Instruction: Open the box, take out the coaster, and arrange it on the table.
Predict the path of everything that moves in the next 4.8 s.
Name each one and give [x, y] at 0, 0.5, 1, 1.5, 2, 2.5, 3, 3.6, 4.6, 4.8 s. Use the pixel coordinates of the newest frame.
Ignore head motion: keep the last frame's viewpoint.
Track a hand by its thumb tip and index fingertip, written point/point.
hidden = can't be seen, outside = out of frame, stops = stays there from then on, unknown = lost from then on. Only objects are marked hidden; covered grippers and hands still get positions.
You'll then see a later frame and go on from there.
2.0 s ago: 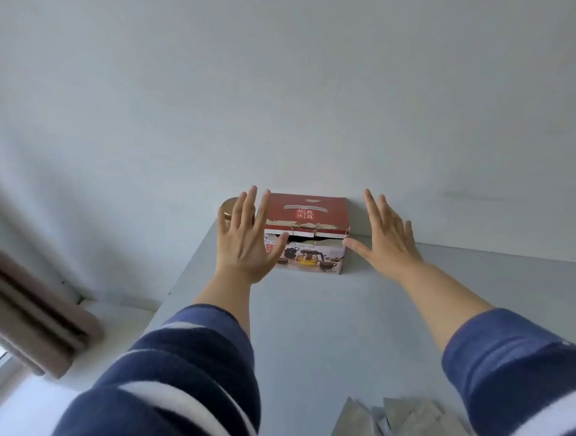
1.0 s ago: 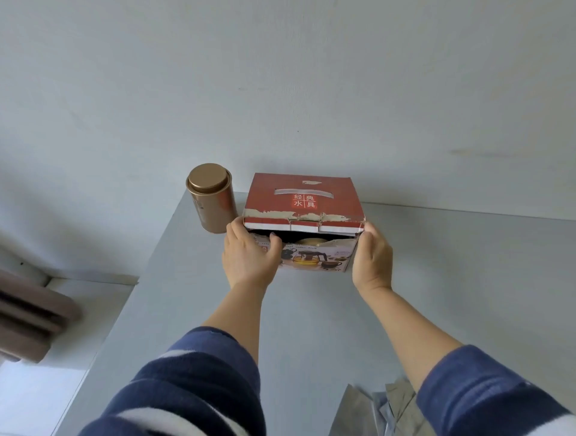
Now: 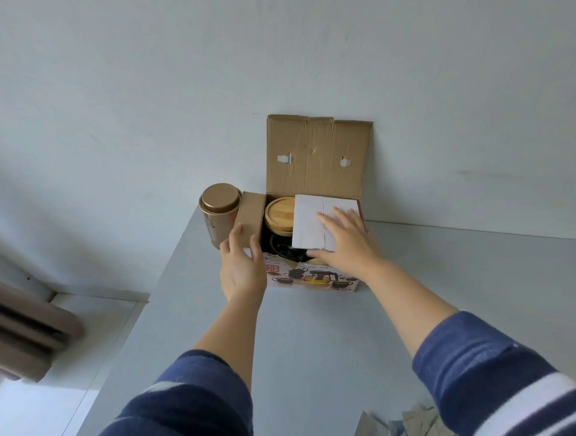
round wooden coaster: [281, 213] [281, 213] [281, 213] [281, 213] [294, 213] [290, 215] [278, 210] [325, 212] [462, 244] [461, 236]
round wooden coaster: [281, 228] [281, 228] [281, 228] [281, 228] [295, 229] [291, 227] [281, 224] [326, 225] [460, 253] [456, 245]
round wooden coaster: hidden [330, 264] [330, 264] [330, 264] [323, 262] [323, 258] [337, 243] [404, 237] [531, 252] [523, 244]
round wooden coaster: hidden hidden hidden hidden hidden hidden [331, 220] [394, 245] [521, 262] [513, 253]
left hand: [254, 235]/[238, 222] [269, 248]/[248, 229] [273, 235]/[255, 228] [279, 225]/[274, 230] [280, 222]/[281, 226] [279, 212]/[275, 224] [265, 206]/[262, 223] [310, 214]/[317, 229] [454, 246]/[452, 253] [449, 237]/[450, 250]
right hand: [307, 252]/[319, 209] [396, 247]/[410, 251] [343, 242]/[329, 241] [326, 263]/[317, 255] [337, 263]/[332, 261] [334, 253]/[326, 249] [351, 229]/[342, 224] [416, 240]/[418, 238] [542, 255]/[537, 255] [539, 246]/[530, 248]

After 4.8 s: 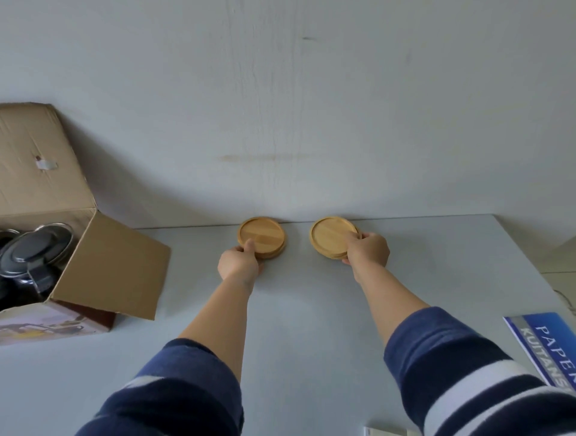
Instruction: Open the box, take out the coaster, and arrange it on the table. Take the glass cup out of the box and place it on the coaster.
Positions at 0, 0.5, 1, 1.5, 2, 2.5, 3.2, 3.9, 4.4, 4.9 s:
round wooden coaster: [262, 235] [259, 237] [268, 235] [273, 297] [261, 312] stops
round wooden coaster: [333, 236] [327, 237] [324, 232] [349, 295] [344, 306] stops
glass cup with black handle: outside outside outside outside outside outside outside outside [100, 229] [251, 231]
glass cup with black handle: outside outside outside outside outside outside [2, 248] outside [235, 200] [336, 231]
left hand: [247, 239]/[254, 253] [281, 253]/[236, 243] [289, 249]/[242, 235] [294, 311]/[236, 286] [280, 325]/[215, 289] outside outside outside [114, 247]/[84, 208] [265, 243]/[237, 215]
right hand: [352, 235]/[350, 237] [316, 256]/[354, 225] [307, 248]/[346, 228] [329, 313]/[375, 284] [327, 322]/[384, 277] [103, 283]/[150, 232] outside/[22, 253] outside [171, 197]/[244, 201] [307, 229]/[352, 231]

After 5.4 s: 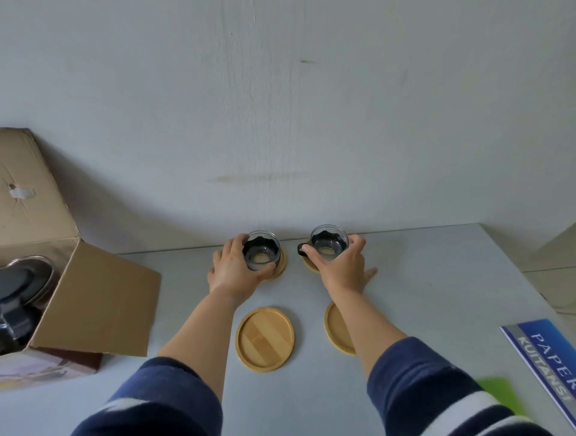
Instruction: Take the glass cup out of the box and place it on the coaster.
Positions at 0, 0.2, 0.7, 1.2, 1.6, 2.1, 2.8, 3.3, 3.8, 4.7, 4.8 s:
glass cup with black handle: outside outside outside outside outside outside outside outside outside [252, 314] [257, 321]
glass cup with black handle: outside outside outside outside outside outside outside outside outside [360, 312] [362, 318]
left hand: [272, 260]/[246, 231] [276, 263]/[231, 226] [89, 266]/[70, 224] outside outside outside outside outside outside [267, 341]/[243, 295] [271, 347]/[246, 299]
right hand: [305, 244]/[347, 241] [305, 246]/[362, 231] [187, 252]/[232, 205] outside outside/[3, 286] outside/[12, 288] outside outside outside [333, 313]/[384, 304] [333, 320]/[382, 313]

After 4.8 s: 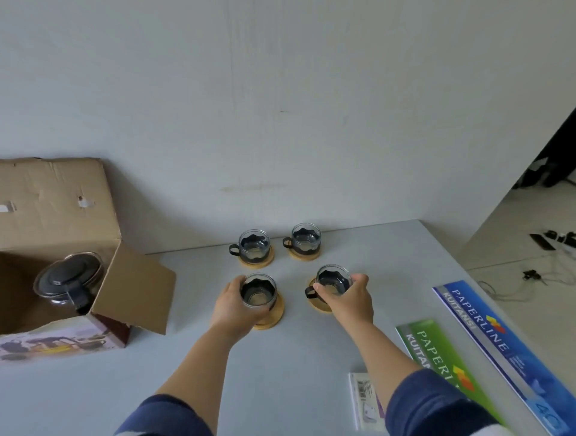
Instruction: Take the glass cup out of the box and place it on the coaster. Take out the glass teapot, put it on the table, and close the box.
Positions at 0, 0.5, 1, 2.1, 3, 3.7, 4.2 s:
glass teapot with black lid: [70, 281] [70, 281] [70, 281] [87, 281] [171, 220] [217, 260] [226, 261]
left hand: [270, 307]/[248, 277] [269, 309]/[245, 277] [171, 259]/[162, 237] outside outside outside outside
right hand: [313, 285]/[348, 280] [310, 285]/[347, 279] [261, 257]/[292, 226] [78, 308]/[105, 281] [152, 233]/[166, 237] [196, 275]/[222, 268] [131, 323]/[141, 325]

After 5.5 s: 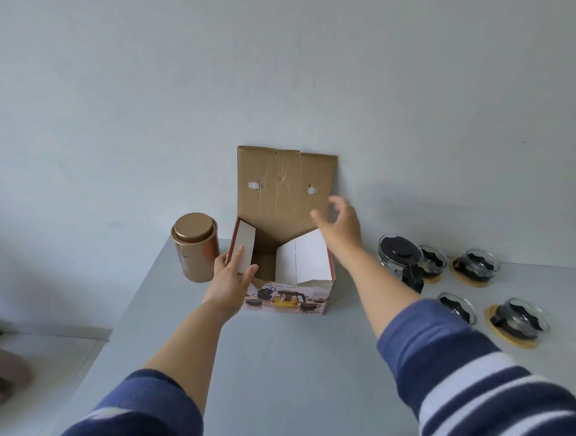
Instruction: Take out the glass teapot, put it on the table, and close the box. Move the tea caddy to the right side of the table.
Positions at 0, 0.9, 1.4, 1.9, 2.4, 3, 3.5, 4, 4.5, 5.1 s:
red cardboard tea set box: [284, 259] [280, 248] [277, 246] stops
gold tea caddy: [196, 246] [196, 246] [196, 246] [196, 246] [193, 239] [252, 292] [523, 266] [543, 273] [528, 254] [526, 256]
left hand: [254, 262]/[242, 242] [251, 235]/[214, 230] [213, 278]/[207, 277] [194, 348]/[182, 320] [193, 347]/[179, 316] [226, 350]/[214, 321] [409, 355]/[370, 322] [439, 359]/[371, 320] [441, 358]/[373, 319] [399, 388]/[350, 341]
right hand: [312, 211]/[325, 200] [311, 248]/[315, 233] [289, 240]/[283, 228] [172, 274]/[226, 251] [173, 252]/[215, 240] [233, 322]/[268, 276] [503, 283]/[534, 256] [530, 281]/[554, 271] [528, 274]/[567, 255] [512, 362]/[504, 328]

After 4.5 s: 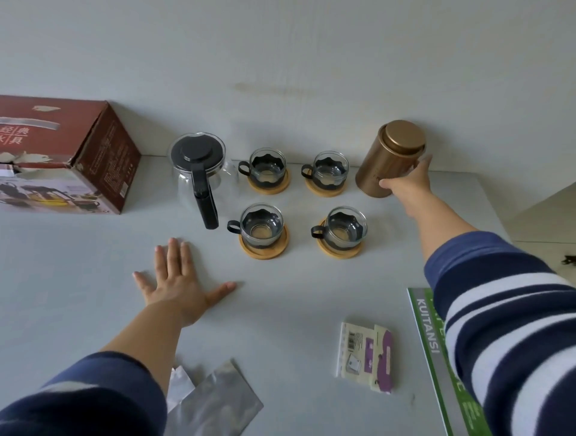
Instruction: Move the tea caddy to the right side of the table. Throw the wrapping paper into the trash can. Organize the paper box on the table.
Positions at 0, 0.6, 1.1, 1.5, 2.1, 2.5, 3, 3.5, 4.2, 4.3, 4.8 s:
bunch of silver foil wrappers: [212, 400] [212, 400] [185, 348] [198, 350] [252, 353] outside outside outside outside outside hidden
left hand: [235, 279]/[181, 241] [129, 317]/[108, 268] outside/[10, 395] outside/[78, 419] outside outside outside outside outside/[497, 416] [464, 419]/[448, 373] [392, 364]/[358, 314]
right hand: [379, 183]/[431, 158] [265, 284]/[285, 246] [188, 422]/[218, 361] outside/[188, 399] outside outside outside outside outside outside [450, 393]/[498, 372]

